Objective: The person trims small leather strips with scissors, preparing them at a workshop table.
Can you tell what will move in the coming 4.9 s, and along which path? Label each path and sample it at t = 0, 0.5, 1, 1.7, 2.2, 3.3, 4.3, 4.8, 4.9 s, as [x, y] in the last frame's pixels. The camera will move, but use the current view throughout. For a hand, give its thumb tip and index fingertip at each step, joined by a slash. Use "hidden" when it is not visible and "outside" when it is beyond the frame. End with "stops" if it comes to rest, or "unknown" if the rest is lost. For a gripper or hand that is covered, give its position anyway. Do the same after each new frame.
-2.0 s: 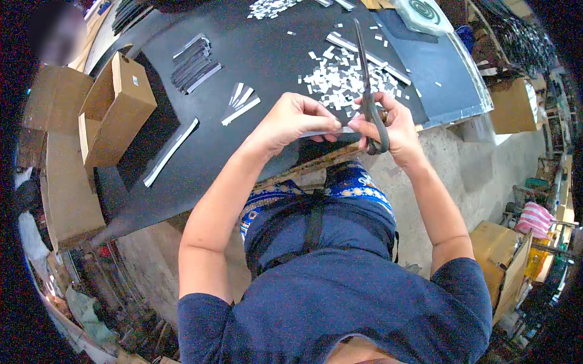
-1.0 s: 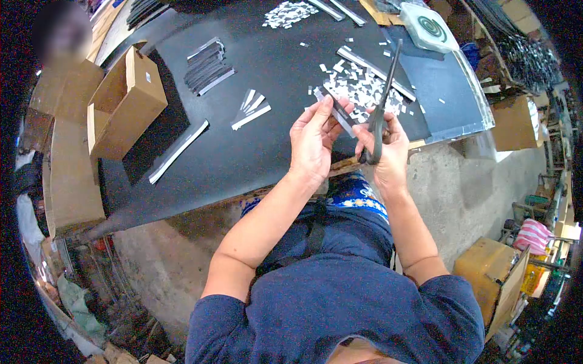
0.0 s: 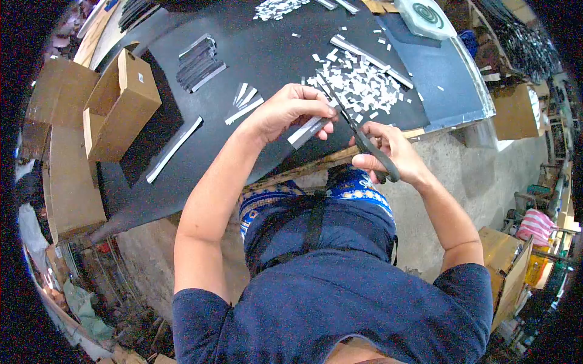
black scissors: [356, 130] [356, 131] [357, 130] [360, 127] [362, 126] hidden [354, 109] stops
short black and white strip: [312, 128] [312, 127] [312, 126] [315, 121] [319, 116] [255, 111] [258, 125] [275, 122] [290, 122]
short black and white strip: [312, 128] [312, 127] [312, 126] [315, 121] [319, 116] [255, 111] [258, 126] [251, 136] [251, 134]
left hand: [330, 111]/[331, 116] [332, 109]/[331, 115] [332, 110]/[332, 116] [336, 107]/[336, 111] [339, 103]/[339, 108] [238, 119]/[243, 120] [242, 133]/[246, 133] [238, 137]/[243, 144] [240, 137]/[244, 145]
right hand: [351, 161]/[355, 147] [351, 160]/[355, 147] [352, 160]/[355, 147] [352, 155]/[357, 143] [353, 150]/[359, 142] [310, 114]/[306, 92] [277, 124]/[282, 119] [297, 123]/[301, 121] [311, 122]/[315, 121]

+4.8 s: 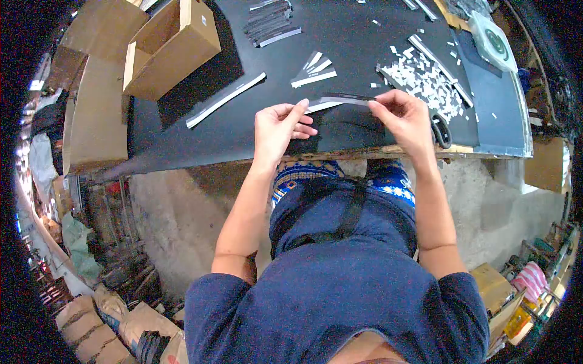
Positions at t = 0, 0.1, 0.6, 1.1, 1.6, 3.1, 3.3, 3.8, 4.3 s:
short black and white strip: [348, 98] [364, 103] [357, 121] [356, 120] [357, 120] [356, 119] [356, 119] [355, 119] [344, 103]
short black and white strip: [319, 105] [319, 103] [316, 72] hidden hidden hidden hidden hidden hidden
small bunch of short strips: [313, 70] [313, 70] [313, 70] [316, 69] [321, 75] [298, 43] [287, 38] [280, 38] [280, 38]
left hand: [307, 102]/[307, 111] [308, 102]/[307, 112] [302, 73]/[298, 83] [315, 82]/[293, 63] [318, 83]/[311, 68] [296, 42]/[299, 38] [276, 37]/[277, 31] [255, 43]/[253, 35] [237, 94]/[229, 85]
right hand: [371, 105]/[373, 105] [385, 109]/[387, 109] [374, 121]/[380, 123] [374, 120]/[380, 123] [373, 123]/[378, 123] [372, 122]/[379, 122] [372, 121]/[378, 122] [373, 120]/[379, 121] [362, 105]/[368, 110]

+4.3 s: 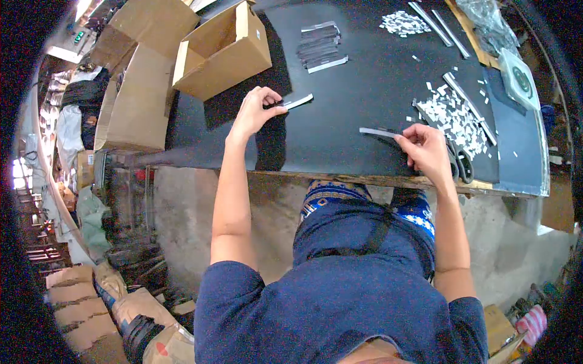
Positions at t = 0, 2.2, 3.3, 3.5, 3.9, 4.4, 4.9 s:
short black and white strip: [382, 133] [377, 93] stops
bundle of long black and white strips: [277, 109] [345, 127] stops
right hand: [397, 136]/[402, 141] [386, 138]/[387, 129] [386, 138]/[387, 129] [386, 138]/[387, 129] [386, 137]/[386, 128] [379, 137]/[383, 132] [378, 141]/[380, 136]

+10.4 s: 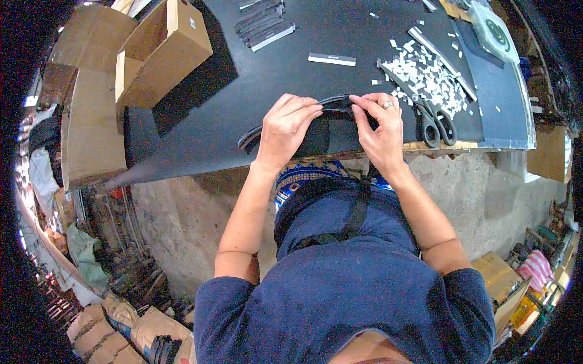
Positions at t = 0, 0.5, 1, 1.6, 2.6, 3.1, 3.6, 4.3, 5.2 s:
right hand: [356, 109]/[354, 99] [360, 110]/[355, 93] [359, 119]/[352, 96] [366, 124]/[353, 102] stops

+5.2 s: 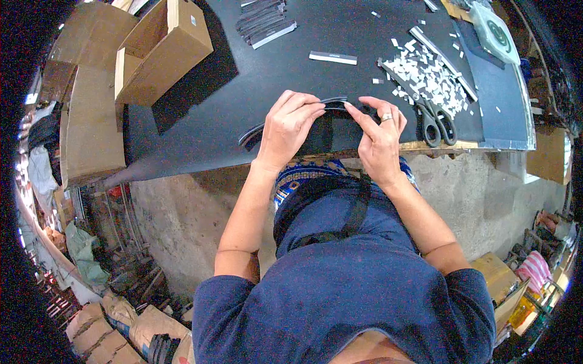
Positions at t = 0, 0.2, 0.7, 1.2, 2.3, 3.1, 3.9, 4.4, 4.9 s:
bundle of long black and white strips: [294, 108] [294, 108] [294, 109] [294, 109] [294, 109] [294, 109] [282, 105] [270, 99] [312, 118]
right hand: [366, 123]/[348, 105] [366, 123]/[349, 105] [353, 97]/[351, 93] [349, 94]/[350, 93] [347, 93]/[347, 92] [348, 95]/[348, 93] [335, 89]/[334, 84] [320, 56]/[320, 51] [370, 104]/[369, 99]

